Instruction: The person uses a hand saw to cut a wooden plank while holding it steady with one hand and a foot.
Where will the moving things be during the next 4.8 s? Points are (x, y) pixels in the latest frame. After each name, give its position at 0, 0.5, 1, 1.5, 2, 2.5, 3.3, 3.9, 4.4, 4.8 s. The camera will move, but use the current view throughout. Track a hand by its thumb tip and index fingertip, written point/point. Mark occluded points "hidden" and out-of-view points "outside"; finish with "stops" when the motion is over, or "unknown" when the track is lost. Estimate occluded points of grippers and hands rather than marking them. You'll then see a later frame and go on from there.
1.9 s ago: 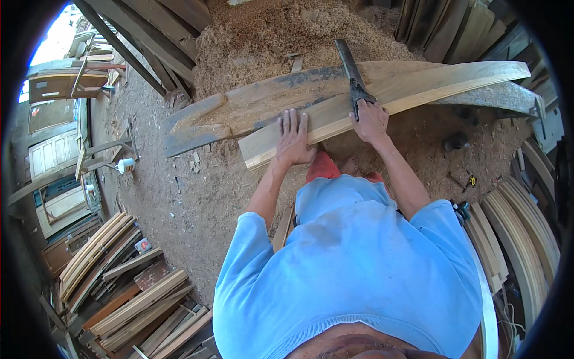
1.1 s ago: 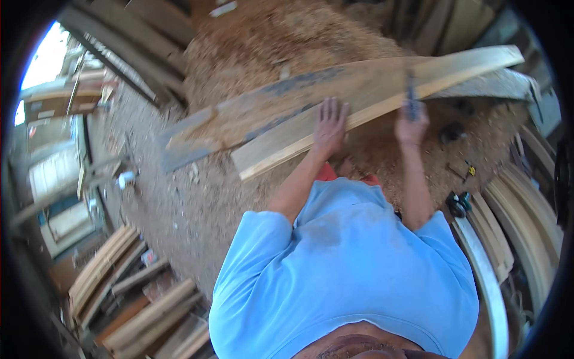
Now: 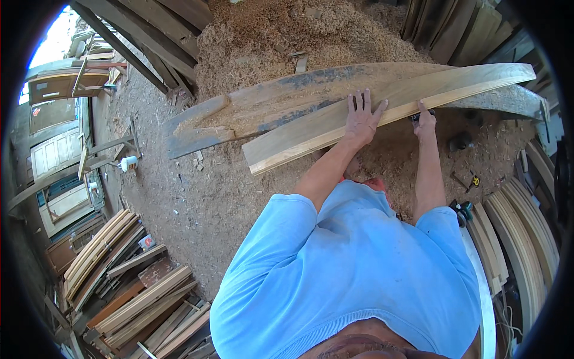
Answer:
long grooved wooden plank: (381, 106) (390, 122) (405, 109) (404, 108) (377, 125) (403, 109) (397, 109) (399, 109) (396, 120) (387, 128)
hand saw with black handle: (418, 117) (369, 153) (370, 148) (397, 147) (435, 129) (439, 122) (443, 157) (431, 169) (431, 183) (524, 151)
left hand: (372, 122)/(386, 102) (317, 165)/(330, 146) (344, 159)/(350, 129) (359, 146)/(367, 116) (405, 140)/(410, 119) (391, 123)/(395, 102) (388, 122)/(394, 99) (375, 129)/(377, 109) (358, 144)/(346, 135) (362, 141)/(347, 139)
right hand: (419, 101)/(420, 106) (365, 139)/(366, 140) (375, 133)/(370, 135) (408, 136)/(403, 136) (443, 117)/(438, 119) (442, 108)/(441, 113) (441, 146)/(441, 150) (423, 180)/(427, 181) (436, 192)/(434, 193) (515, 164)/(515, 169)

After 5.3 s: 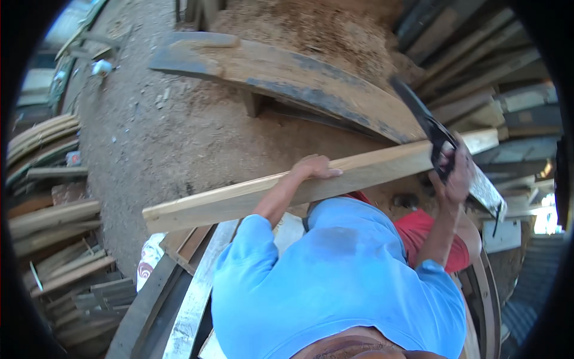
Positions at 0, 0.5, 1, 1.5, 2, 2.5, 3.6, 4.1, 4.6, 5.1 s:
long grooved wooden plank: (336, 177) (357, 188) (358, 192) (364, 189) (364, 187) (367, 187) stops
hand saw with black handle: (429, 124) (388, 148) (392, 159) (390, 161) (385, 163) (384, 162) (386, 164) (385, 167) stops
left hand: (342, 174)/(324, 169) (338, 196)/(321, 187) (344, 197)/(336, 183) (353, 194)/(350, 180) (356, 190)/(357, 177) (357, 191)/(359, 176) (358, 190)/(365, 178) stops
right hand: (463, 148)/(456, 135) (421, 160)/(412, 149) (410, 161)/(404, 158) (413, 163)/(407, 166) (406, 171)/(404, 171) (407, 170)/(404, 170) (402, 172)/(399, 170) (399, 177)/(397, 171) (397, 176)/(395, 171) (395, 180)/(394, 174)

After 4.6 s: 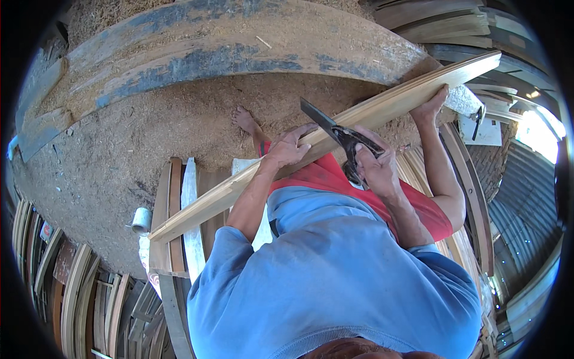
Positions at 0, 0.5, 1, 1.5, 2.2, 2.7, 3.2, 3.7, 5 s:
hand saw with black handle: (335, 130) (337, 133) (341, 135) (332, 126) (342, 135) (338, 133) (337, 132) (347, 148) (348, 148)
left hand: (308, 147)/(314, 125) (308, 146)/(315, 124) (311, 145)/(315, 123) (310, 146)/(317, 125) (310, 145)/(312, 122) (291, 158)/(272, 146) stops
right hand: (359, 147)/(355, 133) (357, 150)/(355, 135) (360, 148)/(359, 133) (350, 129)/(349, 116) (361, 146)/(360, 134) (352, 145)/(350, 132) (353, 139)/(351, 128) (360, 162)/(358, 147) (364, 167)/(363, 152)

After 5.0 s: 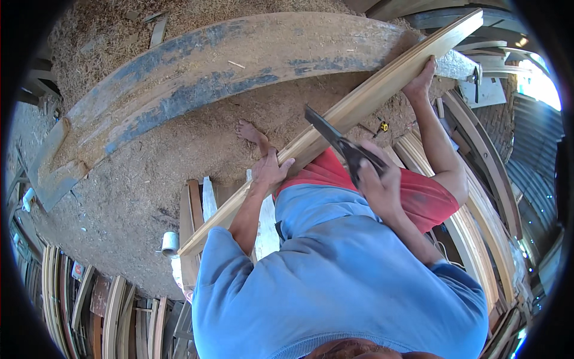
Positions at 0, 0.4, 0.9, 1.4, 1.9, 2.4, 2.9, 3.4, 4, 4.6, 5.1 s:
hand saw with black handle: (340, 143) (345, 147) (323, 125) (311, 117) (309, 118) (317, 127) (324, 129) (332, 136) (346, 151) (322, 126) (351, 157)
left hand: (293, 161)/(273, 152) (293, 160)/(274, 151) (299, 169)/(279, 164) (287, 161)/(268, 152) (288, 159)/(269, 152) (293, 166)/(276, 158) stops
right hand: (358, 158)/(355, 143) (365, 158)/(361, 143) (338, 130)/(334, 122) (320, 120)/(321, 112) (318, 112)/(320, 106) (332, 129)/(326, 127) (343, 129)/(340, 120) (350, 139)/(344, 132) (361, 164)/(357, 147) (337, 133)/(335, 123) (371, 167)/(366, 154)

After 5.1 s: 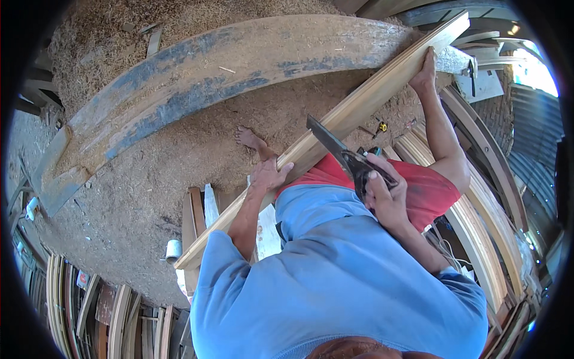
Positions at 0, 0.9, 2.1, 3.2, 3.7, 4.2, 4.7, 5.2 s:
long grooved wooden plank: (314, 145) (312, 145) (311, 135) (275, 95) (288, 134) (294, 170) (293, 158) (300, 158)
hand saw with black handle: (344, 155) (345, 153) (427, 157) (444, 75) (424, 132) (338, 135) (353, 144) (370, 149)
left hand: (293, 166)/(276, 161) (293, 164)/(274, 159) (287, 159)/(269, 148) (234, 120)/(236, 109) (247, 163)/(245, 147) (277, 202)/(271, 190) (273, 197)/(254, 152) (265, 198)/(254, 145)
right hand: (365, 164)/(360, 151) (361, 161)/(357, 150) (436, 186)/(439, 166) (441, 97)/(446, 87) (421, 123)/(423, 123) (340, 115)/(340, 120) (358, 125)/(355, 127) (380, 132)/(377, 131)

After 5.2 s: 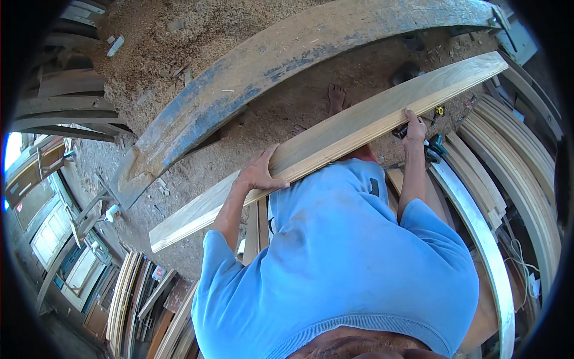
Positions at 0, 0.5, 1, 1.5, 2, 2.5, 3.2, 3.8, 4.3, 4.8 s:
long grooved wooden plank: (318, 149) (334, 133) (326, 124) (318, 103) (327, 67) (302, 52) (298, 50) (290, 63) (290, 63) (296, 73)
hand saw with black handle: (402, 130) (415, 109) (425, 96) (435, 82) hidden hidden (391, 28) (266, 54) (252, 104) outside
left hand: (286, 187)/(275, 144) (281, 191)/(272, 148) (282, 181)/(286, 163) (274, 137)/(288, 149) (283, 124)/(283, 107) (255, 101)/(255, 87) (257, 96)/(244, 78) (197, 60)/(224, 35) (206, 91)/(219, 86) (248, 113)/(235, 91)
right hand: (406, 108)/(406, 108) (405, 94)/(410, 94) (374, 73)/(385, 79) (394, 71)/(402, 70) (343, 52)/(353, 60) (364, 33)/(366, 45) (426, 68)/(412, 50) (330, 62)/(322, 69) (302, 101)/(290, 104) (337, 27)/(321, 11)

